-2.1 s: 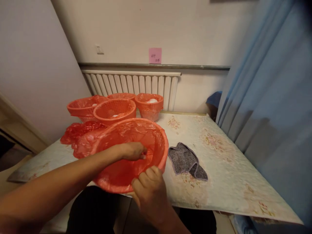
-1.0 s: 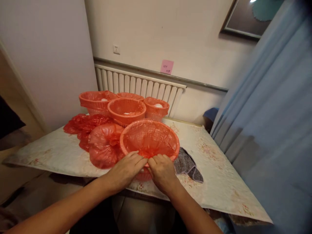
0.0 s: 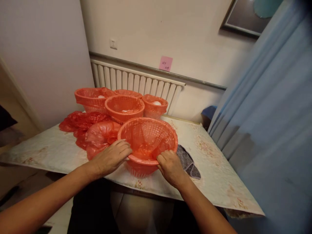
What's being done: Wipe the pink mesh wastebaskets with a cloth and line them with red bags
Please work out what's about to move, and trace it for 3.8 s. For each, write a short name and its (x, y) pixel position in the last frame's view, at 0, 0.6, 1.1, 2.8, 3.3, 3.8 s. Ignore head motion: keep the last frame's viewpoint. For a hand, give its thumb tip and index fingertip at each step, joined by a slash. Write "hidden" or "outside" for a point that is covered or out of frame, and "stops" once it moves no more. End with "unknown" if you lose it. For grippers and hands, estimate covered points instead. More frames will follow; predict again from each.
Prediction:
pink mesh wastebasket: (147, 146) (148, 146) (149, 146) (163, 169) (176, 191) (162, 166)
red plastic liner bag: (148, 140) (149, 140) (150, 140) (162, 165) (179, 183) (162, 163)
right hand: (156, 162)/(159, 164) (154, 162)/(157, 165) (159, 160)/(162, 162) (161, 217)/(164, 215) unknown

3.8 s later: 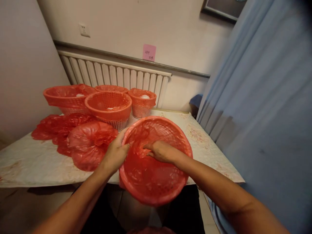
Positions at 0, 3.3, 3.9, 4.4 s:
pink mesh wastebasket: (155, 161) (196, 112) stops
red plastic liner bag: (155, 158) (199, 106) (198, 109) (198, 109)
right hand: (145, 154)/(144, 151) (201, 115)/(202, 109) (160, 152)/(157, 149) (154, 166)/(150, 166)

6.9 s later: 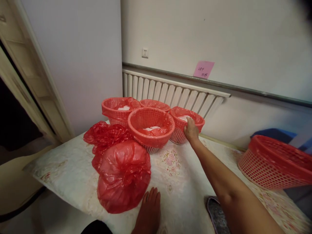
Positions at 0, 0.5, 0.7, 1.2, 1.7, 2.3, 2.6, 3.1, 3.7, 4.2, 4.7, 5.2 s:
pink mesh wastebasket: (151, 129) (151, 129) (151, 129) (163, 134) (193, 186) (204, 211) (201, 208) (204, 211) (209, 220) (213, 228) outside outside
red plastic bag with white paper waste: (152, 127) (151, 127) (152, 127) (164, 131) (198, 183) (210, 211) (207, 208) (210, 213) (216, 223) (220, 225) outside outside
left hand: (152, 207)/(159, 194) (151, 207)/(159, 193) (151, 206)/(159, 193) (153, 205)/(159, 193) (156, 209)/(160, 199) (161, 210)/(167, 217) (163, 219)/(168, 222) outside outside outside outside outside
right hand: (186, 126)/(186, 117) (172, 137)/(167, 131) (170, 137)/(166, 136) (189, 144)/(184, 145) (259, 230)/(251, 229) outside outside outside outside outside outside unknown

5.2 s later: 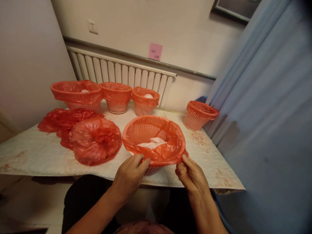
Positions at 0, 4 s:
right hand: (181, 156)/(181, 155) (169, 127)/(169, 126)

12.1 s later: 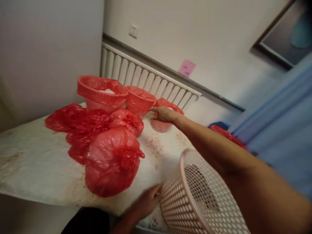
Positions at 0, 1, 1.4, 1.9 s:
pink mesh wastebasket: (202, 195) (232, 209) (231, 207) (208, 185)
left hand: (164, 193)/(167, 185) outside outside (210, 201)/(208, 209)

